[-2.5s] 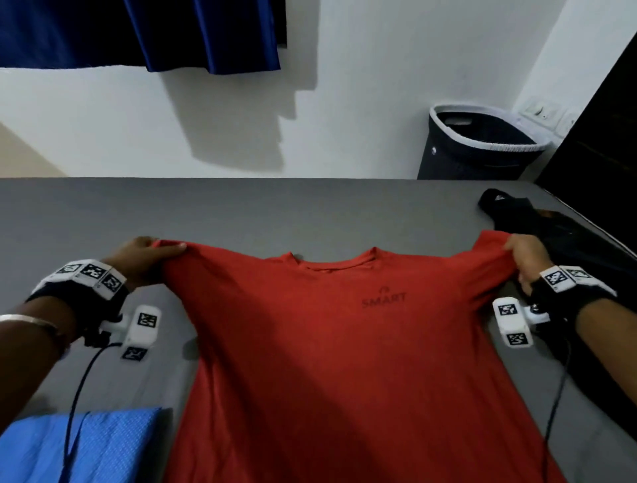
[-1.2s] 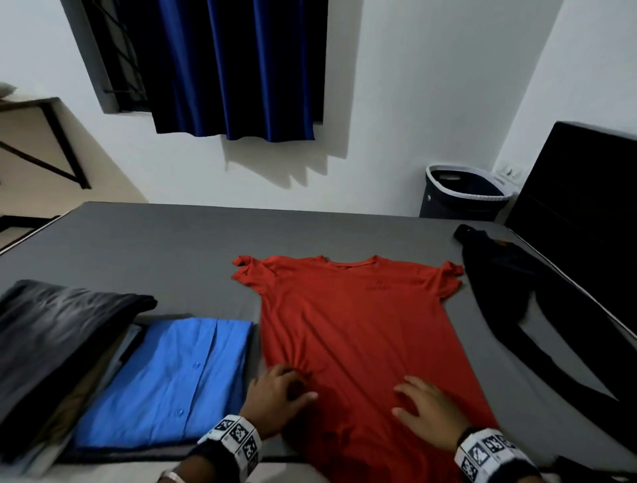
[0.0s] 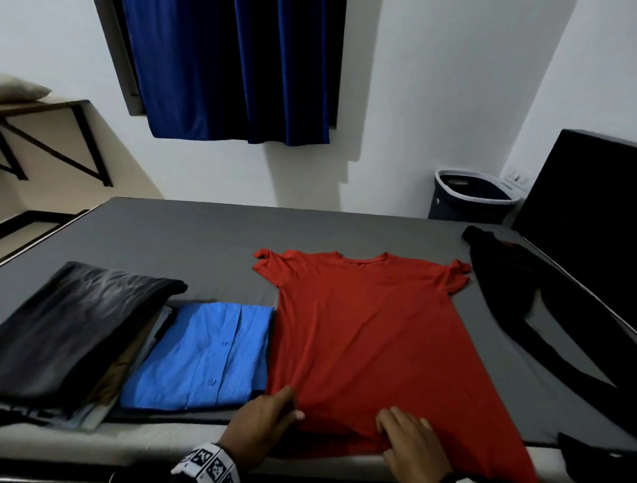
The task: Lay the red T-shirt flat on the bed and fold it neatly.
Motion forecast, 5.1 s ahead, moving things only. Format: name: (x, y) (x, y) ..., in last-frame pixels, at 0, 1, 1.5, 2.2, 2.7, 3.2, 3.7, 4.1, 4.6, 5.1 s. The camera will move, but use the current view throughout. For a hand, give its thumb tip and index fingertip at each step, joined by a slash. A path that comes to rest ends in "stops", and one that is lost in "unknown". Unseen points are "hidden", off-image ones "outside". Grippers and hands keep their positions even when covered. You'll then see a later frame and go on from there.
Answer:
left hand: (305, 420)/(291, 409) (246, 415)/(267, 400) (261, 427)/(272, 423) (242, 401)/(242, 392) (248, 452)/(256, 453) (299, 400)/(288, 406) (366, 362)/(369, 339) (408, 306)/(404, 307) (423, 280)/(434, 272) (425, 282)/(430, 268)
right hand: outside/(389, 444) (519, 462)/(498, 445) (560, 477)/(519, 451) (557, 429)/(548, 412) outside/(552, 480) (484, 420)/(484, 421) (442, 400)/(429, 359) (453, 390)/(438, 362) (451, 294)/(452, 284) (460, 292)/(462, 293)

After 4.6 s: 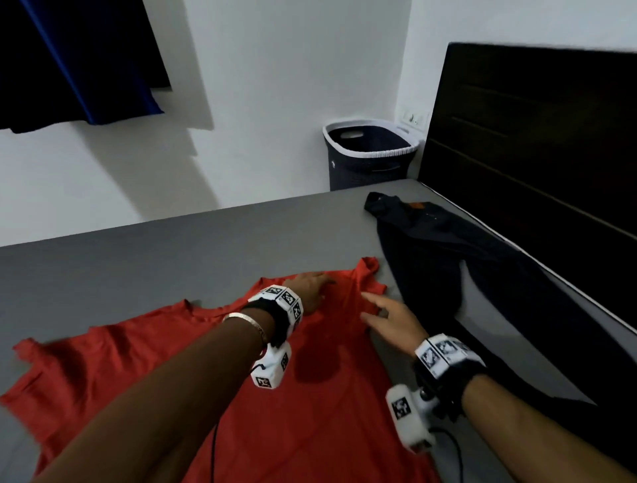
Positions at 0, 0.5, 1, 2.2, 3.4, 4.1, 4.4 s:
red T-shirt: (264, 418) (273, 415) (282, 420) hidden hidden hidden hidden
left hand: (321, 298)/(334, 279) (326, 297)/(329, 272) (361, 289)/(343, 274) unknown
right hand: (359, 317)/(359, 297) (372, 304)/(376, 301) (387, 334)/(394, 322) unknown

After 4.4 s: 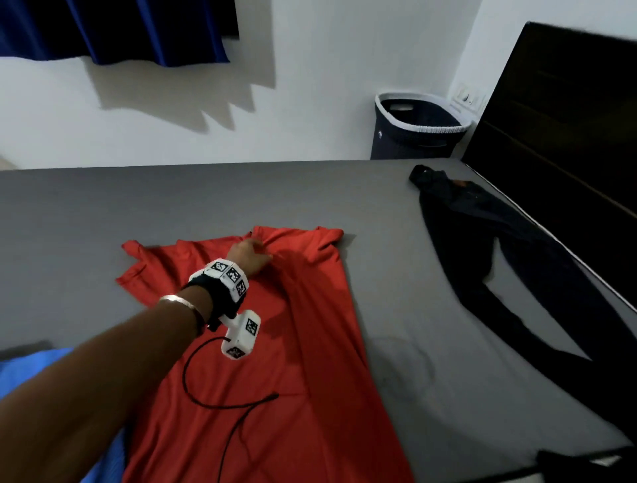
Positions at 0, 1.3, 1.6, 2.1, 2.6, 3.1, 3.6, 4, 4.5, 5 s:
red T-shirt: hidden (254, 394) (243, 398) (252, 367) (264, 327) (269, 320) (263, 324) (264, 323) (267, 322) (255, 331)

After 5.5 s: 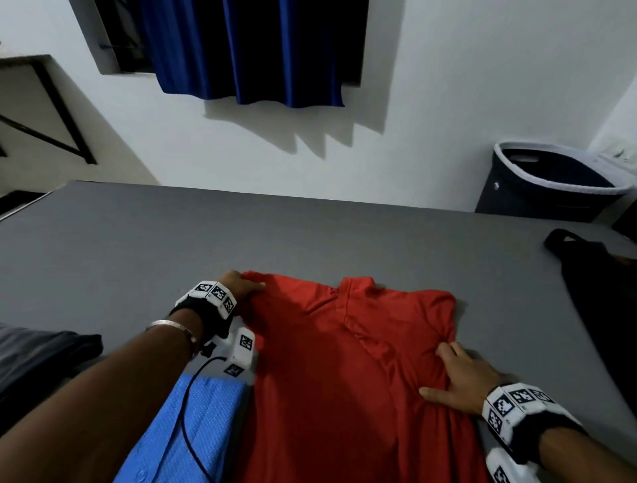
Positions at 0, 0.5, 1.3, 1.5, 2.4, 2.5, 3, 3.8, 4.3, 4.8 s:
red T-shirt: (353, 393) (358, 391) (368, 403) (379, 409) hidden hidden hidden hidden outside outside
left hand: (264, 285)/(251, 291) (280, 276)/(293, 271) (303, 348)/(282, 330) (307, 404)/(287, 379) unknown
right hand: (421, 391)/(433, 357) (388, 305)/(413, 312) (314, 277)/(305, 267) (321, 273)/(312, 259) unknown

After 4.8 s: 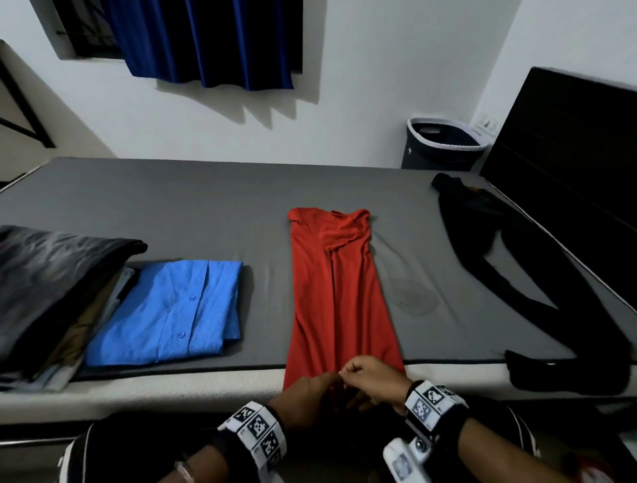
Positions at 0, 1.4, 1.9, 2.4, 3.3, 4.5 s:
red T-shirt: (338, 304) (340, 298) (341, 305) (341, 319) (342, 313) (335, 285)
left hand: (335, 401)/(338, 384) (331, 370)/(325, 361) (313, 358)/(298, 366) (320, 412)/(309, 396) (290, 396)/(322, 374) (308, 272)/(303, 286)
right hand: (339, 373)/(340, 378) (365, 372)/(368, 367) (378, 358)/(391, 361) (380, 411)/(375, 406) (408, 399)/(379, 376) (363, 282)/(364, 290)

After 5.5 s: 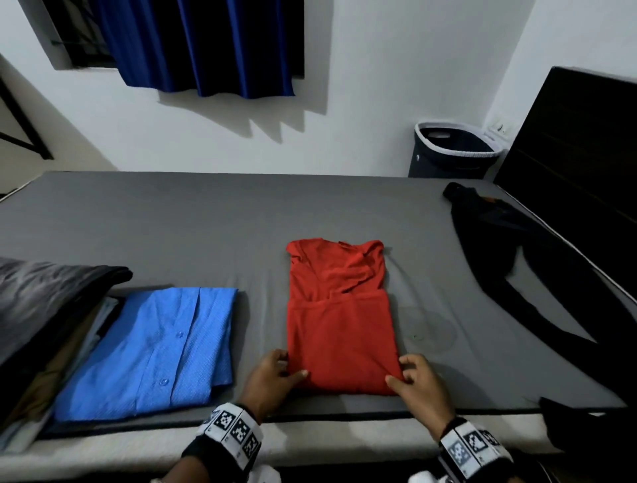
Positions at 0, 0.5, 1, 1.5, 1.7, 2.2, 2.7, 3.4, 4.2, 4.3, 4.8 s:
red T-shirt: (338, 319) (340, 346) (340, 347) (341, 388) (342, 363) (338, 332) (341, 329) (338, 330) (342, 329) stops
left hand: (306, 373)/(292, 361) (294, 401)/(282, 388) (279, 431)/(301, 404) (289, 456)/(302, 450) (287, 365)/(299, 367) (305, 307)/(293, 294) (318, 301)/(314, 282) (335, 323)/(313, 289) (299, 310)/(288, 320) (304, 310)/(292, 324) (310, 319)/(305, 314)
right hand: (386, 379)/(397, 366) (396, 414)/(406, 410) (404, 443)/(377, 423) outside/(399, 481) (409, 383)/(402, 378) (374, 316)/(386, 303) (366, 307)/(364, 290) (343, 319)/(366, 291) (379, 321)/(387, 321) (372, 314)/(383, 321) (376, 321)/(375, 318)

